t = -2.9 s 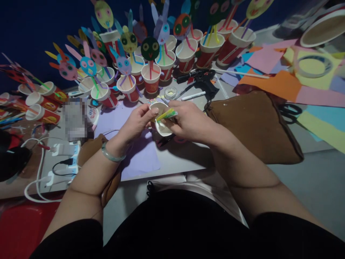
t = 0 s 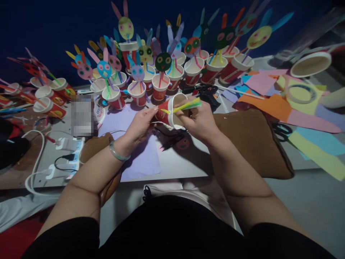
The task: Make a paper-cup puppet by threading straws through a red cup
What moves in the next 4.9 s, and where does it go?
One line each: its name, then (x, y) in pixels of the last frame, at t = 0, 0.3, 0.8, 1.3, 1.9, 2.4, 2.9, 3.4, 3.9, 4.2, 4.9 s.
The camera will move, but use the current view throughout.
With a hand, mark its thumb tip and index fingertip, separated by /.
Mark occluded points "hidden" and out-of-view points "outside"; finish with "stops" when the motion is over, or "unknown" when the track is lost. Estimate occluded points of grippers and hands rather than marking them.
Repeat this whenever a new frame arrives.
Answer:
red paper cup with yellow and green straws: (172, 112) (171, 112) (171, 111) (172, 109) (174, 107) (175, 106) (174, 106) (175, 105) (175, 105) (175, 105) (173, 109)
left hand: (162, 105)/(163, 114) (160, 105)/(162, 114) (159, 106)/(161, 113) (159, 109)/(163, 112) (157, 106)/(161, 108) (167, 110)/(161, 114) (167, 111)/(163, 112) (168, 112)/(166, 113) (167, 111)/(167, 115) (166, 111)/(166, 112) (168, 114)/(164, 116)
right hand: (175, 110)/(173, 109) (174, 110)/(171, 109) (172, 110)/(170, 109) (172, 108)/(173, 111) (176, 104)/(176, 108) (177, 102)/(177, 108) (176, 103)/(176, 109) (177, 102)/(177, 108) (177, 102)/(176, 107) (178, 102)/(177, 107) (176, 106)/(176, 110)

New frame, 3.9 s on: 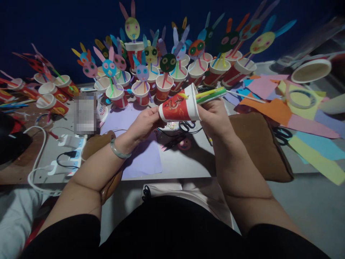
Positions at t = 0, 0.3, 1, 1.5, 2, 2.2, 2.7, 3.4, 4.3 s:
red paper cup with yellow and green straws: (180, 106) (180, 106) (176, 109) (173, 107) (169, 107) (165, 105) (164, 116) (174, 106) (170, 118)
brown cushion: (101, 160) (101, 160) (101, 160) (101, 160) (106, 169) (110, 165) (108, 162) (106, 157) (106, 157)
left hand: (172, 111)/(171, 115) (170, 111)/(170, 113) (171, 114)/(168, 116) (158, 109)/(157, 105) (121, 156)/(109, 140) (130, 153)/(113, 137) (131, 148)/(115, 133) (174, 100)/(166, 100) (170, 103)/(168, 100)
right hand: (182, 102)/(181, 107) (183, 102)/(181, 107) (180, 107)/(180, 110) (179, 104)/(178, 107) (175, 102)/(173, 106) (169, 102)/(174, 108) (167, 114)/(170, 116) (176, 104)/(179, 107) (172, 112)/(179, 114)

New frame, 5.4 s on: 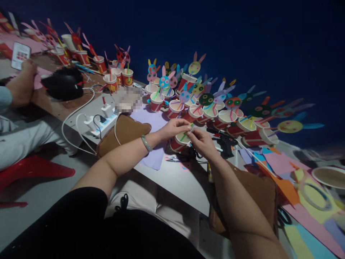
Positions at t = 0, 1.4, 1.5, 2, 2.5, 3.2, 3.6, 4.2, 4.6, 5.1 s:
red paper cup with yellow and green straws: (181, 141) (179, 143) (179, 143) (180, 140) (191, 130) (192, 135) (194, 134) (193, 136) (192, 138) (191, 134)
left hand: (194, 128)/(191, 127) (192, 127)/(188, 127) (191, 127)/(189, 127) (190, 118)/(190, 122) (193, 129)/(186, 122) (188, 131)/(185, 132) (187, 135)/(195, 126) (192, 150)/(199, 130) (190, 152)/(196, 130) (196, 147)/(196, 127)
right hand: (185, 131)/(187, 137) (182, 132)/(186, 140) (181, 132)/(188, 140) (184, 130)/(188, 138) (198, 127)/(197, 132) (193, 133)/(194, 132) (196, 130)/(196, 130) (198, 132)/(199, 132) (196, 133)/(196, 133) (195, 129)/(195, 126)

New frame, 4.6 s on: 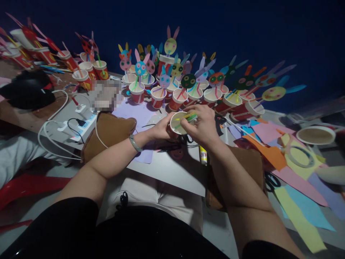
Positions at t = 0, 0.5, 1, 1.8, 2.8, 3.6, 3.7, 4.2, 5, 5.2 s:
red paper cup with yellow and green straws: (178, 124) (176, 120) (177, 121) (179, 119) (179, 123) (177, 109) (178, 108) (177, 111) (164, 121) (163, 122)
left hand: (179, 139)/(181, 115) (182, 133)/(181, 112) (183, 134)/(181, 113) (180, 133)/(178, 116) (176, 117)/(172, 121) (168, 104)/(165, 109) (168, 105)/(166, 109) (168, 108)/(164, 113) (170, 107)/(172, 103) (169, 105)/(170, 104)
right hand: (180, 118)/(181, 118) (178, 115)/(179, 111) (176, 117)/(175, 115) (180, 114)/(181, 114) (178, 113)/(181, 114) (188, 104)/(188, 104) (189, 104)/(189, 104) (192, 104)/(193, 106) (176, 115)/(180, 118) (174, 116)/(178, 118)

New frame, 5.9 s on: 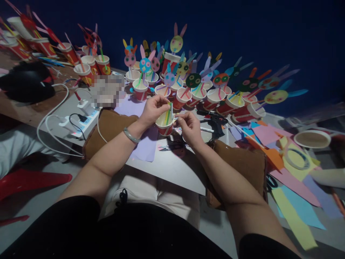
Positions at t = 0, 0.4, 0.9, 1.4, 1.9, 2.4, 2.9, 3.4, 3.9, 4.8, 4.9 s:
red paper cup with yellow and green straws: (165, 123) (165, 123) (166, 121) (166, 124) (166, 123) (170, 114) (173, 110) (178, 120) stops
left hand: (172, 105)/(167, 103) (176, 106)/(173, 103) (175, 108)/(171, 105) (176, 111)/(172, 110) (175, 110)/(171, 111) (172, 111)/(172, 93) (179, 123)/(176, 100) (181, 132)/(182, 110) (183, 133)/(183, 110) stops
right hand: (177, 117)/(180, 120) (177, 116)/(181, 120) (179, 115)/(182, 119) (178, 115)/(183, 119) (179, 114)/(182, 118) (185, 110)/(186, 113) (187, 109)/(192, 107) (181, 121)/(184, 117) (181, 116)/(185, 117) (177, 120)/(182, 118) (177, 120)/(182, 118)

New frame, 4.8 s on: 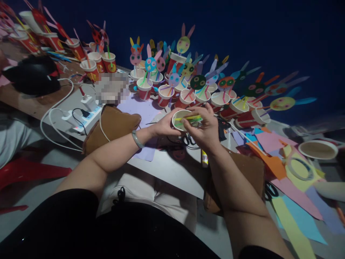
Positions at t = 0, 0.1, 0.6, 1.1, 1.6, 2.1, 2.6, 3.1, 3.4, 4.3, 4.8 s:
red paper cup with yellow and green straws: (181, 121) (182, 121) (182, 121) (184, 122) (188, 121) (190, 121) (191, 123) (190, 123) (192, 123) (188, 122) (188, 120)
left hand: (185, 136)/(187, 113) (185, 135)/(187, 113) (186, 135)/(187, 114) (186, 138)/(185, 115) (186, 118)/(181, 117) (182, 117)/(179, 117) (184, 118)/(180, 119) (185, 116)/(179, 118) (185, 117)/(178, 118) (184, 114)/(178, 116) (181, 114)/(177, 115)
right hand: (179, 120)/(184, 119) (179, 120)/(185, 119) (179, 121)/(185, 121) (180, 119)/(183, 119) (185, 114)/(189, 116) (191, 121)/(186, 117) (193, 124)/(190, 122) (193, 123)/(191, 123) (193, 125)/(186, 122) (192, 118)/(189, 116) (192, 111)/(189, 114)

